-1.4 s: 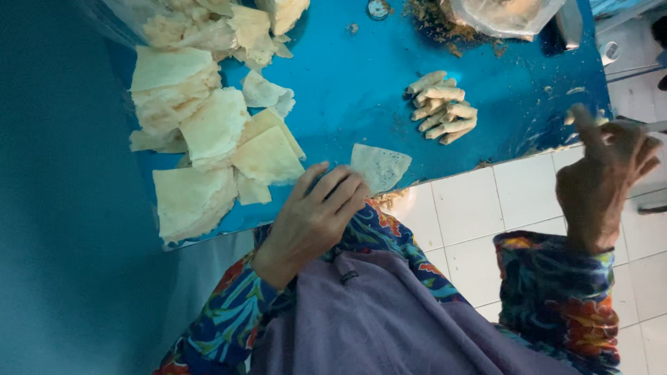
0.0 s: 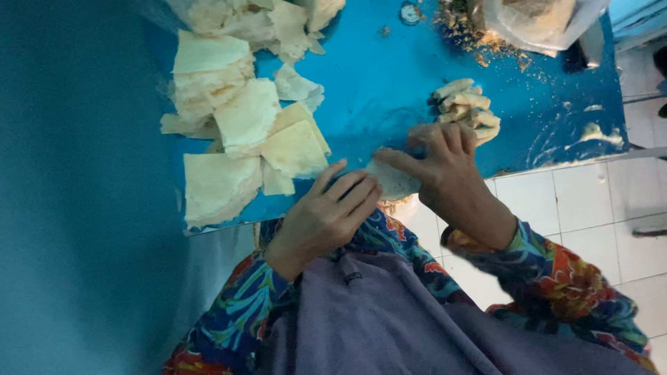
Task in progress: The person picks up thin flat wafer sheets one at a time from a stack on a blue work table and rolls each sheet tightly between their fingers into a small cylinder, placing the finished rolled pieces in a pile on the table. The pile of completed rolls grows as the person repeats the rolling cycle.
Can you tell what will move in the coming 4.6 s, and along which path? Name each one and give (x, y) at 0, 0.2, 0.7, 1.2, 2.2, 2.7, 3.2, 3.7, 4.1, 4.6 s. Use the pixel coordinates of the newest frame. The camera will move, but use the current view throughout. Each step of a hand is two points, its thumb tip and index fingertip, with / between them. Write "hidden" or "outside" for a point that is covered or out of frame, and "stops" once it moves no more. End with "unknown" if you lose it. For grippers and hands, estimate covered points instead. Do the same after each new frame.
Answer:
left hand: (362, 207)/(375, 187) (365, 208)/(377, 187) (362, 206)/(375, 186) (359, 205)/(372, 189) (359, 188)/(353, 180) (364, 192)/(353, 184) (366, 189)/(355, 186) (373, 195)/(371, 183) (377, 200)/(379, 178) (366, 207)/(376, 182)
right hand: (419, 168)/(384, 153) (411, 166)/(384, 138) (421, 174)/(406, 152) (556, 64)/(537, 45) unknown

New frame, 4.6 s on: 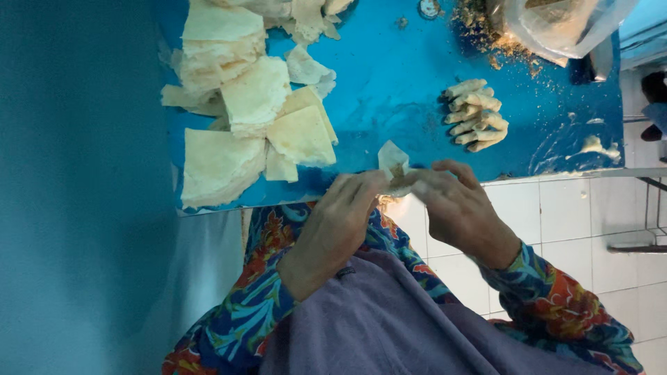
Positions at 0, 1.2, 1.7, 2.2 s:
thin translucent triangular wafer sheet: (394, 174) (393, 163) (390, 160) (387, 159)
left hand: (368, 202)/(381, 176) (377, 194)/(387, 173) (381, 163)/(383, 152) (380, 175)/(383, 160)
right hand: (427, 197)/(411, 184) (411, 182)/(409, 141) (407, 171)/(403, 107) (404, 171)/(403, 110)

